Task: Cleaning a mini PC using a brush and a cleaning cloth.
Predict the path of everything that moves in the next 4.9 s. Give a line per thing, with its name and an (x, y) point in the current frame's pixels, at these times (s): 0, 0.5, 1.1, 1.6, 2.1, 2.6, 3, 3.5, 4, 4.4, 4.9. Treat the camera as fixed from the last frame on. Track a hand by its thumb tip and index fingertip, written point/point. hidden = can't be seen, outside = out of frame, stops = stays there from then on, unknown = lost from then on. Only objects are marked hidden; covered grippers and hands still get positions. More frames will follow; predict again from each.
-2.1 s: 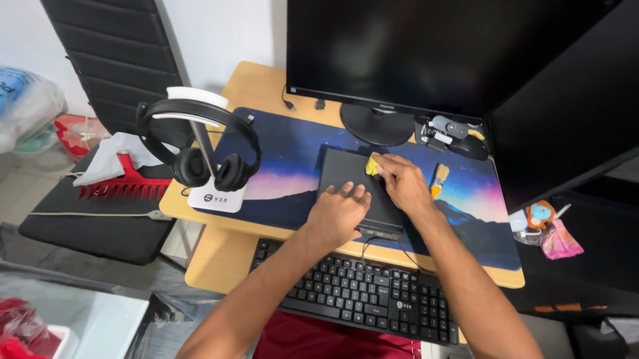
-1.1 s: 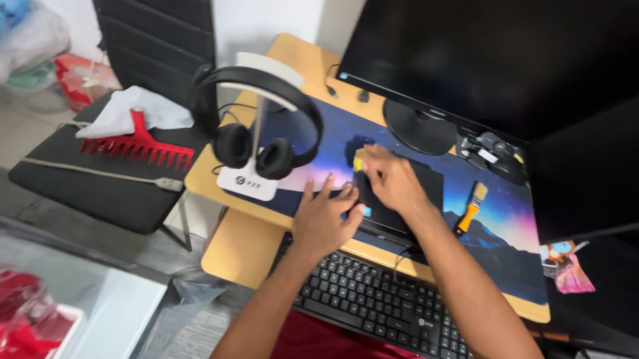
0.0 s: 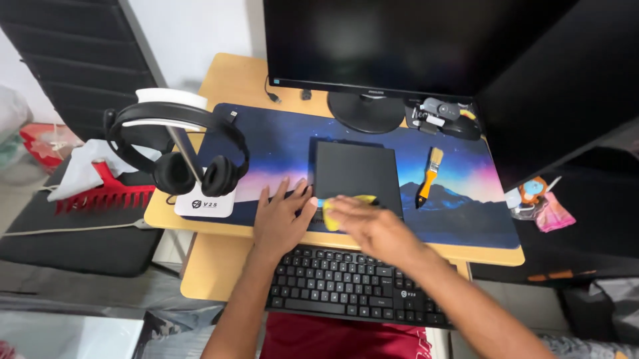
black mini PC: (356, 183) (358, 185) (362, 186) (358, 183) (371, 185) (364, 168) (383, 158) (376, 156) (368, 159) (361, 170) (345, 172)
yellow cleaning cloth: (341, 211) (346, 154) (383, 159) (401, 198) (407, 199) (405, 178) (358, 182) (368, 178) (402, 149) (391, 166) (373, 175)
left hand: (314, 202)/(310, 190) (317, 203)/(312, 190) (319, 203)/(313, 192) (315, 203)/(308, 183) (363, 252)/(359, 194) (365, 196)/(361, 164) (371, 179)/(360, 149) (363, 176)/(352, 145) (358, 183)/(348, 151) (350, 200)/(344, 168) (338, 213)/(333, 178)
right hand: (344, 224)/(329, 213) (356, 161)/(345, 150) (388, 166)/(380, 150) (408, 194)/(403, 178) (415, 185)/(403, 178) (418, 170)/(404, 164) (366, 169)/(361, 162) (385, 165)/(377, 159) (409, 158)/(408, 135) (404, 172)/(397, 155) (381, 182)/(374, 163)

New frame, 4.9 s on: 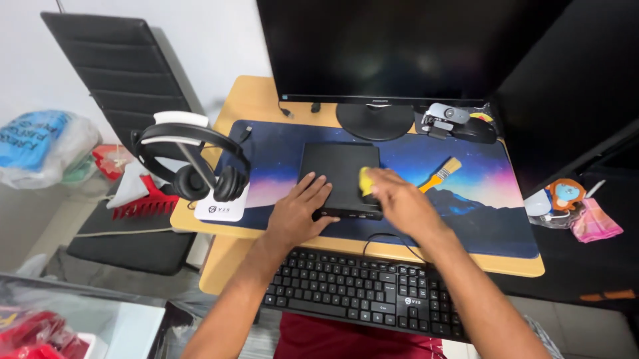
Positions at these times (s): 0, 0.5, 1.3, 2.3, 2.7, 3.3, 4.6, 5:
yellow cleaning cloth: (366, 182) (356, 164) (337, 150) (328, 166) (343, 192) (344, 169) (348, 192) (334, 156)
left hand: (335, 219)/(328, 185) (335, 220)/(327, 185) (302, 191)/(293, 172) stops
right hand: (374, 188)/(367, 171) (361, 170)/(354, 156) (338, 158)/(327, 145) (335, 178)/(316, 161) (354, 202)/(334, 196) (345, 178)/(332, 162) (353, 207)/(337, 189) (336, 167)/(325, 150)

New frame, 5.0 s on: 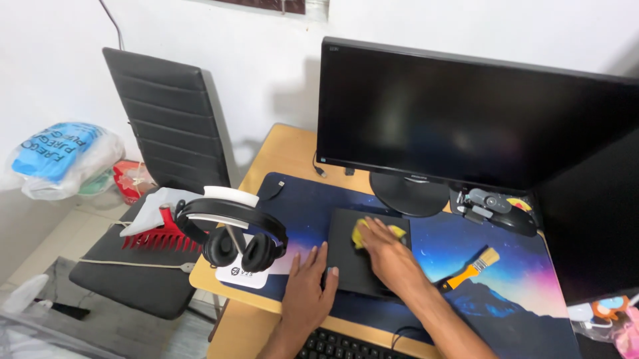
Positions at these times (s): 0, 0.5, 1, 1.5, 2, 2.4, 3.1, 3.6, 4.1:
black mini PC: (368, 252) (370, 253) (371, 254) (368, 251) (350, 227) (349, 225) (353, 231) stops
yellow cleaning cloth: (371, 232) (381, 261) (367, 253) (396, 251) (374, 219) (371, 230) (366, 245) (341, 228) (340, 234)
black headphones with white stand: (234, 235) (234, 235) (234, 235) (234, 235) (234, 235) (234, 235) (239, 238) (209, 232) (171, 202)
left hand: (335, 271)/(322, 245) (335, 270)/(322, 245) (342, 257)/(334, 230) (342, 257)/(320, 229) (327, 236)/(305, 214) (337, 258)/(317, 224) (258, 252)/(238, 175) (223, 228)/(197, 174) (193, 190)/(139, 146)
right hand: (372, 245)/(362, 224) (385, 276)/(368, 261) (366, 270)/(353, 248) (398, 263)/(399, 238) (376, 228)/(374, 207) (372, 245)/(367, 221) (370, 257)/(363, 233) (337, 239)/(330, 220) (337, 246)/(330, 226)

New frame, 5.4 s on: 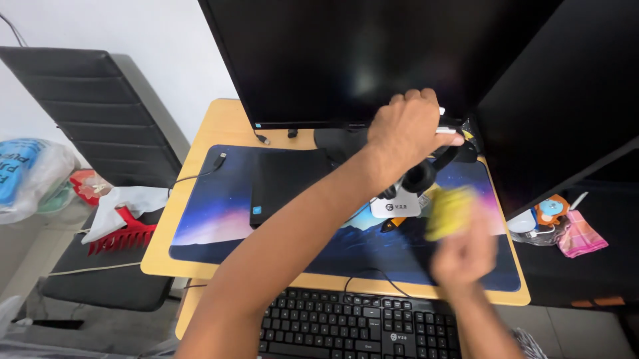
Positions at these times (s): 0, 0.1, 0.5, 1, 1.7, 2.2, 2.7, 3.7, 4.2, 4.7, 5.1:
black mini PC: (285, 182) (285, 182) (285, 182) (279, 183) (270, 187) (264, 183) (259, 184) (228, 185) (270, 184) stops
yellow cleaning cloth: (450, 211) (377, 230) (311, 189) (312, 187) (303, 194) (292, 187) (256, 181) (196, 227) (283, 151) (287, 155) (287, 157)
black headphones with white stand: (411, 168) (411, 168) (408, 153) stops
black cable with large plug: (219, 162) (219, 162) (219, 162) (220, 158) (217, 226) (238, 224) (243, 224) (237, 226) stops
left hand: (461, 142)/(422, 105) (459, 142)/(420, 109) (325, 116)/(321, 102) (218, 160)/(214, 159) (216, 232)/(210, 222) (235, 230)/(231, 221) (237, 231)/(235, 219) (201, 232)/(206, 226) (231, 234)/(229, 224) stops
right hand: (456, 224)/(469, 200) (388, 243)/(383, 230) (314, 202)/(305, 181) (316, 196)/(314, 177) (308, 203)/(304, 184) (296, 195)/(298, 176) (266, 187)/(254, 177) (213, 230)/(192, 214) (285, 151)/(285, 135) (288, 158)/(292, 145) (289, 159)/(292, 146)

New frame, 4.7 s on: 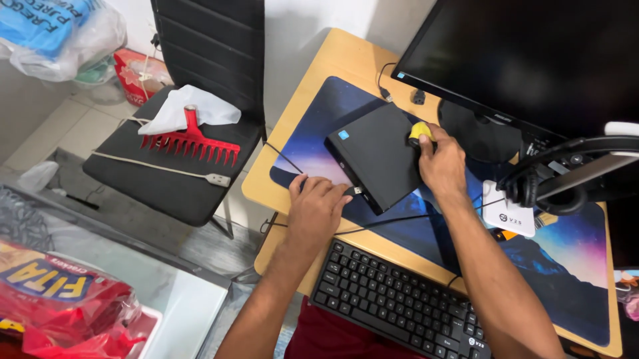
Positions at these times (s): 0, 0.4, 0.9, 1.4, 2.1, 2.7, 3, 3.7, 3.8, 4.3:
black mini PC: (379, 157) (378, 157) (377, 157) (383, 153) (384, 157) (384, 157) (384, 157) (382, 155) (376, 149) (354, 113)
yellow cleaning cloth: (419, 133) (419, 134) (417, 133) (389, 146) (387, 175) (383, 174) (390, 180) (413, 167) (408, 163) (387, 119)
thin black USB cable: (384, 94) (384, 94) (384, 94) (384, 94) (369, 92) (338, 78) (359, 113) (353, 95) (346, 88) (316, 64)
left hand: (348, 199)/(345, 188) (352, 199)/(347, 189) (360, 198)/(353, 190) (345, 121)/(357, 107) (365, 94)/(362, 87) (335, 76)/(336, 73) (355, 118)/(358, 106) (348, 102)/(350, 92) (345, 94)/(348, 89) (317, 69)/(319, 66)
right hand: (422, 136)/(428, 123) (423, 139)/(429, 125) (422, 139)/(427, 125) (397, 160)/(390, 147) (389, 190)/(382, 166) (386, 188)/(378, 166) (398, 196)/(390, 174) (392, 201)/(416, 155) (388, 195)/(412, 151) (377, 154)/(383, 107)

